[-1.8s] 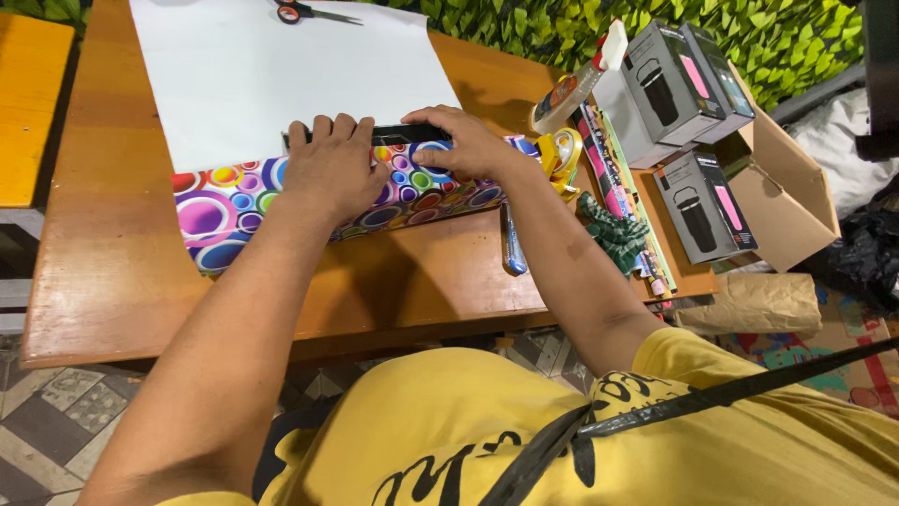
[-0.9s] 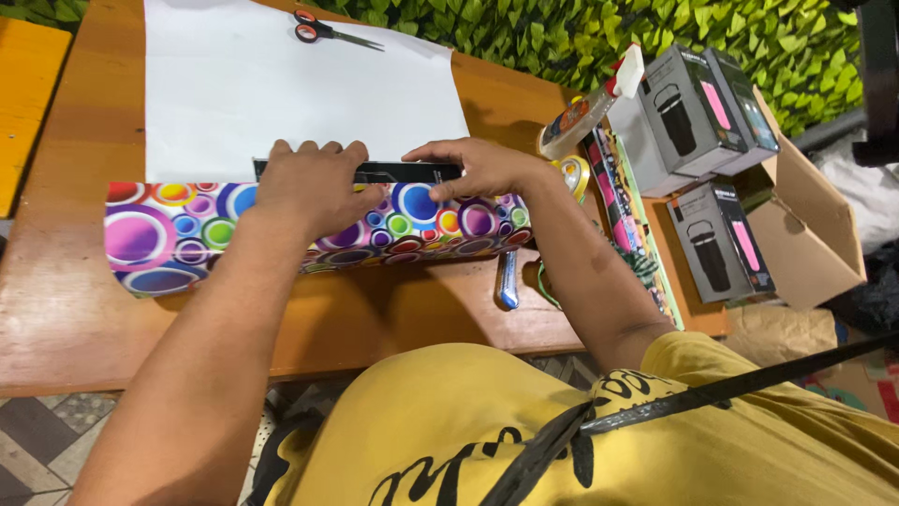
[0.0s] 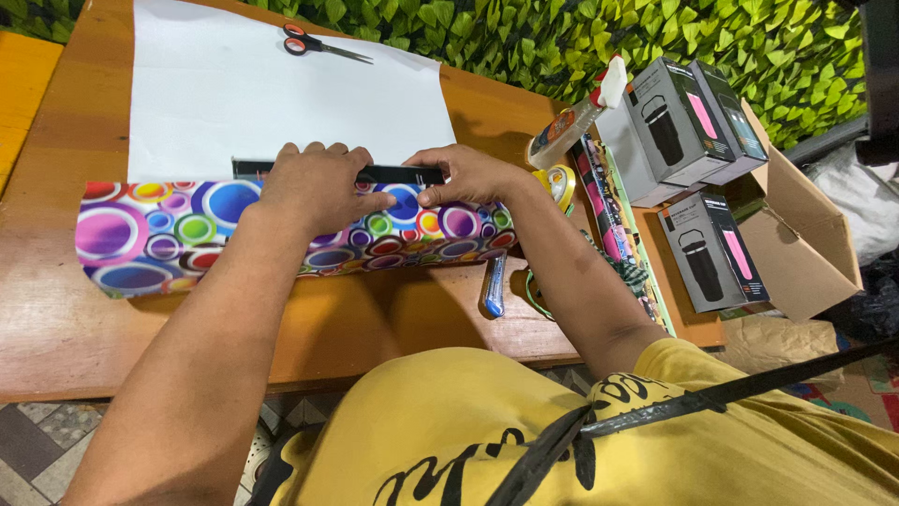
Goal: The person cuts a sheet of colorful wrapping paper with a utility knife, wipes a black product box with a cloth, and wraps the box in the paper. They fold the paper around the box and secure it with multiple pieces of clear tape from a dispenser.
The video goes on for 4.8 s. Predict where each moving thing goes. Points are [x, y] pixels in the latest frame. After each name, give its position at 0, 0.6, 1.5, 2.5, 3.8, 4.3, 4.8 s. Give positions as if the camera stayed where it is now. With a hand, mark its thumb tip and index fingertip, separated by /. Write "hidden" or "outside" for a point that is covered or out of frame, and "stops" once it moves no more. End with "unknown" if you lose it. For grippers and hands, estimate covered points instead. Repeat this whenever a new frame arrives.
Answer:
colorful circle-patterned wrapping paper: [295, 204] [297, 204] [292, 199] [302, 210] [292, 206] [297, 208] [346, 195]
long black product box: [341, 173] [341, 174] [336, 168] [345, 179] [337, 175] [338, 174] [378, 166]
left hand: [390, 207]/[360, 169] [403, 192]/[382, 163] [403, 189]/[385, 163] [416, 203]/[386, 175] [412, 198]/[381, 171] [434, 206]/[401, 169] [464, 195]/[432, 164]
right hand: [418, 205]/[401, 174] [418, 207]/[400, 170] [415, 190]/[400, 154] [429, 163]/[411, 161] [430, 201]/[426, 181] [438, 188]/[423, 173] [542, 226]/[543, 223]

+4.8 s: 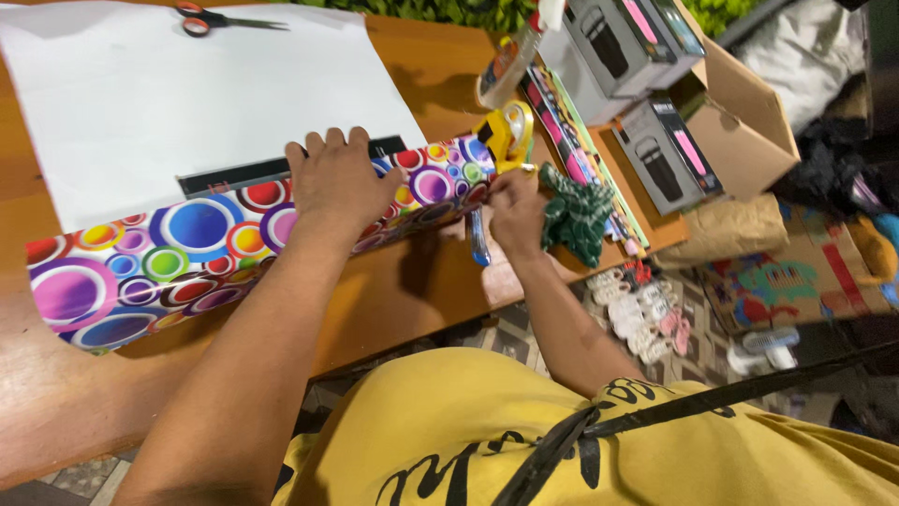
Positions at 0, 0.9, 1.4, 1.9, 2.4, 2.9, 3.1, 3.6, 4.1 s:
colorful circle-patterned wrapping paper: [267, 208] [250, 209] [257, 211] [252, 204] [253, 202] [265, 199] [262, 202] [249, 211] [225, 224]
long black product box: [291, 169] [238, 167] [251, 169] [247, 164] [248, 163] [262, 163] [259, 163] [251, 166] [251, 166]
blue utility knife: [479, 235] [471, 176] [468, 171] [468, 171] [468, 171] [468, 171] [468, 171] hidden hidden
piece of clear tape: hidden hidden hidden hidden hidden [514, 169] [513, 170] [454, 144] [374, 153]
left hand: [399, 175]/[355, 147] [372, 182]/[327, 149] [375, 182]/[329, 148] [372, 178]/[328, 146] [371, 176]/[327, 148] [382, 177]/[338, 148] [381, 172]/[337, 126] [395, 179]/[389, 168] [380, 165]/[378, 164]
right hand: [492, 184]/[493, 180] [464, 198]/[465, 177] [527, 145]/[523, 154] [505, 144]/[505, 157] [517, 151]/[515, 158] [512, 169]/[510, 175] [516, 172]/[512, 180] [481, 153]/[457, 144] [397, 162]/[374, 146]

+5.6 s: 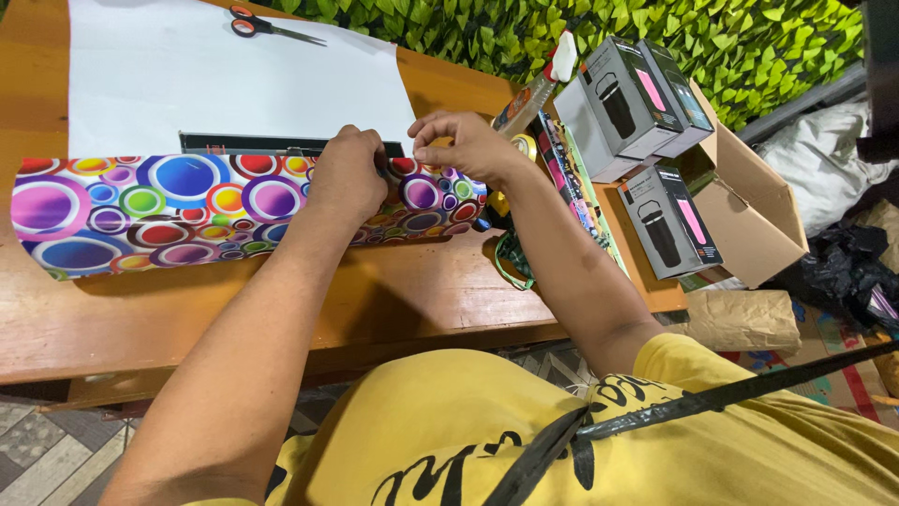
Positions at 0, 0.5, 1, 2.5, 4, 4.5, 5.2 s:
colorful circle-patterned wrapping paper: [253, 183] [254, 179] [246, 182] [282, 173] [315, 178] stops
long black product box: [292, 146] [292, 146] [292, 146] [316, 140] [352, 149] stops
left hand: [374, 178]/[378, 160] [378, 182]/[375, 167] [378, 182]/[388, 177] [313, 179]/[284, 137] [515, 215]/[518, 192] [523, 212]/[519, 193] [522, 208]/[518, 192]
right hand: [417, 159]/[422, 157] [397, 159]/[402, 152] [390, 151]/[393, 124] [387, 164]/[379, 137] [541, 181]/[537, 190] [544, 202]/[539, 211] [531, 205]/[528, 211]

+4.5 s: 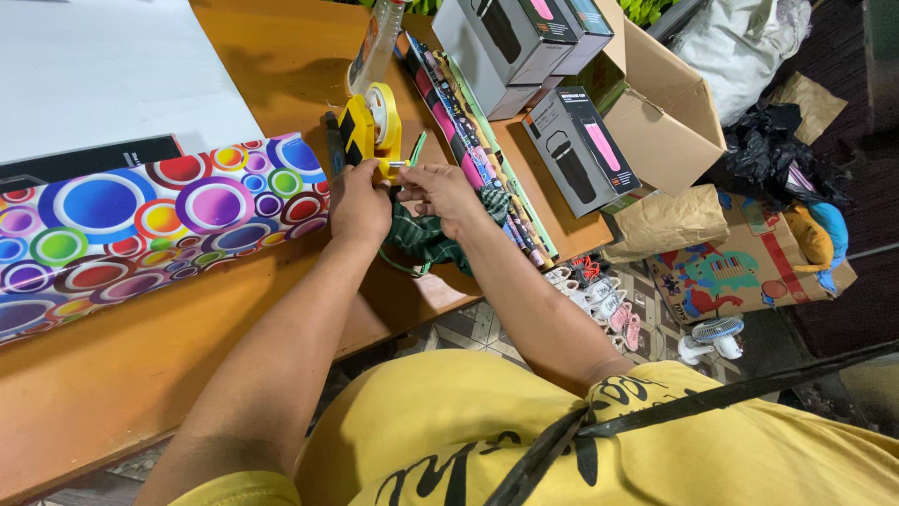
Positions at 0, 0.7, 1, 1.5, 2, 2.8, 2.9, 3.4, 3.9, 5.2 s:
colorful circle-patterned wrapping paper: [63, 211] [63, 211] [63, 211] [63, 211] [63, 211] [63, 211] [63, 211] [63, 211] [114, 211] [125, 217]
piece of clear tape: [398, 169] [395, 173] [398, 182] [401, 164] [303, 162] [118, 180] [93, 182] outside [24, 183] [30, 199]
left hand: [385, 186]/[376, 163] [383, 181]/[375, 161] [384, 181]/[376, 161] [399, 180]/[404, 171] [304, 169]/[310, 181] [101, 200]/[120, 204] [79, 205]/[99, 205] outside [34, 244]/outside [56, 246]/[43, 190]
right hand: [406, 169]/[404, 181] [398, 174]/[397, 181] [398, 183]/[401, 182] [422, 153]/[399, 155] [319, 160]/[308, 143] [149, 165]/[145, 159] [121, 172]/[121, 164] outside [39, 188]/[60, 185] [36, 201]/[43, 189]

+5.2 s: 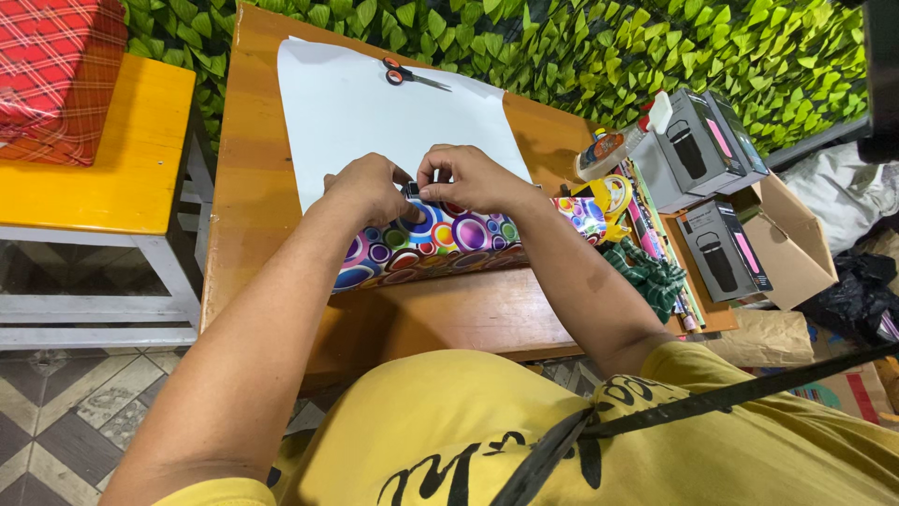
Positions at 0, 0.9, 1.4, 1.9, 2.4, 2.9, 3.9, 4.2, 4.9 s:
colorful circle-patterned wrapping paper: [428, 215] [437, 215] [439, 212] [434, 214] [409, 214] [412, 218] [363, 197] stops
long black product box: [464, 191] [464, 191] [464, 191] [464, 191] [464, 191] [454, 192] [404, 172] stops
left hand: [421, 225]/[407, 189] [419, 227]/[406, 189] [425, 224]/[407, 187] [415, 220]/[399, 183] [478, 231]/[455, 174] [429, 172]/[410, 188] [582, 220]/[575, 205] [589, 240]/[574, 208] [577, 232]/[576, 217]
right hand: [423, 197]/[427, 191] [422, 204]/[420, 178] [412, 174]/[422, 182] [515, 215]/[513, 204] [501, 228]/[498, 206] [467, 280]/[469, 211] [631, 210]/[614, 211] [621, 212]/[609, 215] [593, 210]/[584, 219]

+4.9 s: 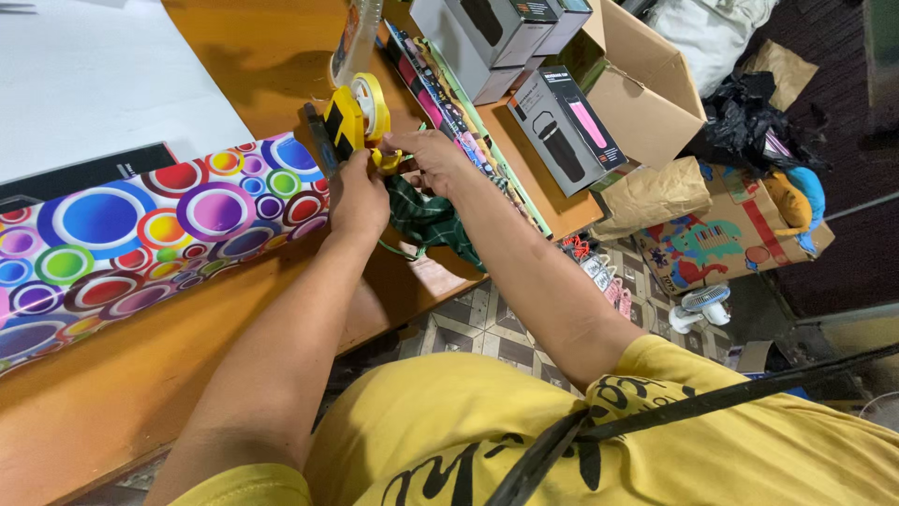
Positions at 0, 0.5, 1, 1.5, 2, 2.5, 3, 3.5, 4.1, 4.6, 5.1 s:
colorful circle-patterned wrapping paper: [63, 228] [63, 228] [63, 228] [63, 228] [63, 228] [63, 228] [63, 228] [63, 228] [65, 251] [64, 251] [76, 249]
piece of clear tape: hidden [387, 151] [380, 163] [416, 165] [403, 182] [249, 219] [104, 231] [41, 216] [57, 226] stops
left hand: [375, 171]/[369, 152] [371, 171]/[364, 149] [371, 167]/[362, 152] [408, 172]/[410, 172] [398, 199]/[404, 200] [236, 240]/[246, 233] [62, 268]/[74, 255] [18, 260]/[36, 261] outside/[4, 303] [32, 326]/[20, 300] [42, 322]/[22, 289]
right hand: [387, 134]/[383, 149] [396, 143]/[398, 155] [383, 164]/[381, 177] [443, 159]/[420, 155] [414, 181]/[404, 150] [302, 214]/[252, 193] [137, 201]/[111, 183] [74, 203]/[79, 189] [78, 237]/[79, 228] [76, 231]/[68, 222] [53, 225]/[51, 215]

